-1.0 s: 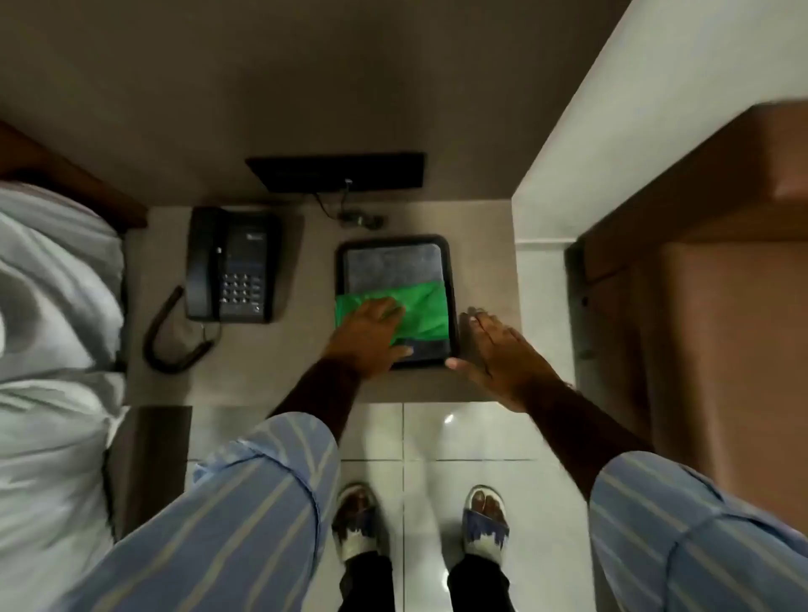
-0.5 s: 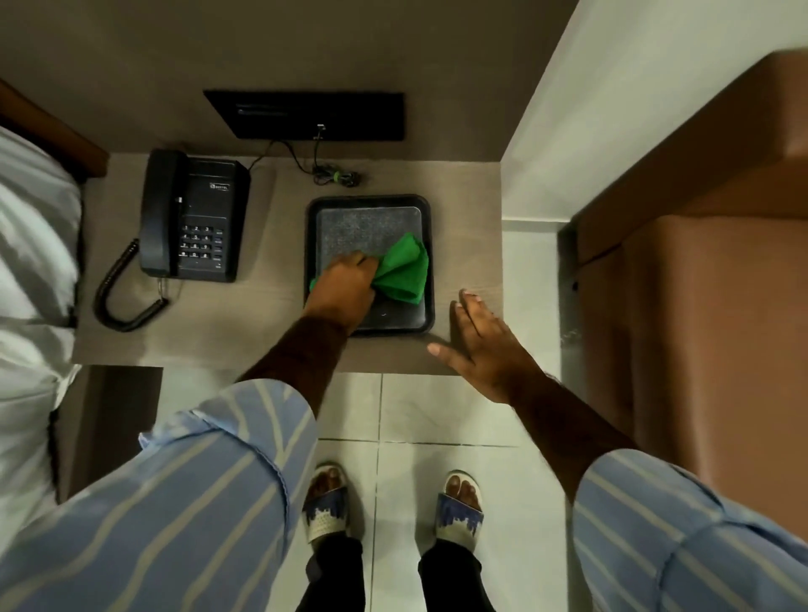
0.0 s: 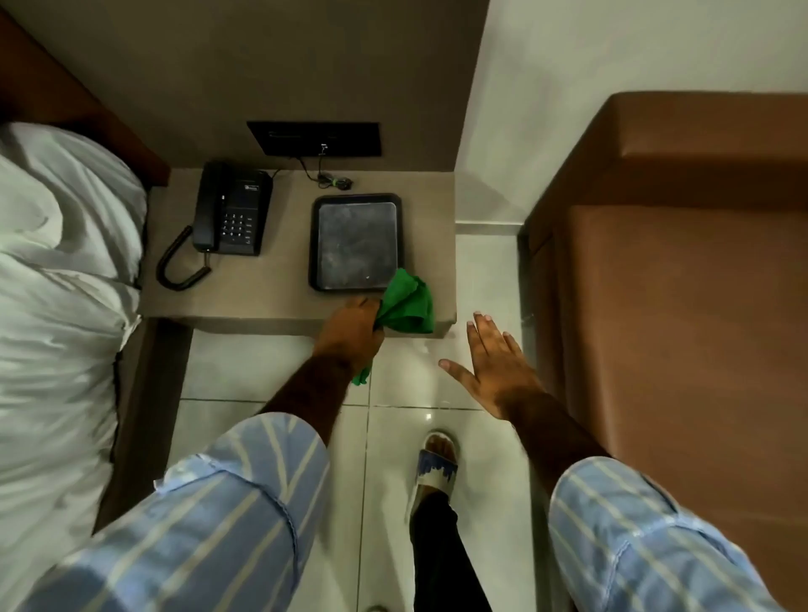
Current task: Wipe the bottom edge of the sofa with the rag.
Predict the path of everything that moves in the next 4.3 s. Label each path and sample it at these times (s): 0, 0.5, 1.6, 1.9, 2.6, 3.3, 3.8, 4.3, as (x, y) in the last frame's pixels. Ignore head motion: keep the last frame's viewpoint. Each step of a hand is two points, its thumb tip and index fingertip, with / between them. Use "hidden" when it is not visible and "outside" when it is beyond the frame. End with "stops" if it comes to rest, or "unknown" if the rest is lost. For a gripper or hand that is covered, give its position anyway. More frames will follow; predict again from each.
green rag: (399, 309) (446, 483) (552, 505) (543, 459) (558, 578) (546, 597) (541, 549) (541, 521)
left hand: (382, 327)/(379, 312) (438, 504)/(431, 492) (560, 531)/(559, 523) (550, 483)/(547, 476) (568, 608)/(570, 603) outside (549, 571)/(550, 570) (551, 544)/(552, 541)
right hand: (444, 359)/(471, 318) (535, 537)/(566, 489) (602, 531)/(635, 502) stops

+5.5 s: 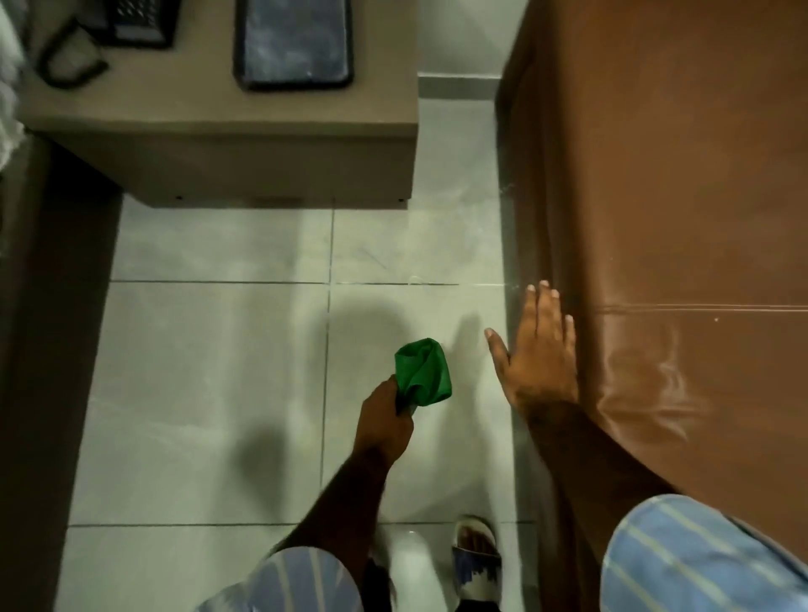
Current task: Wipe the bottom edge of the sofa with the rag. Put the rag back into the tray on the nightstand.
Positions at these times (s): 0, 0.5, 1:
green rag: (422, 374) (308, 194) outside
left hand: (414, 403)/(414, 393) (286, 226)/(287, 219) (269, 23)/(273, 11)
right hand: (493, 329)/(538, 288) (354, 179)/(390, 137) (362, 45)/(386, 27)

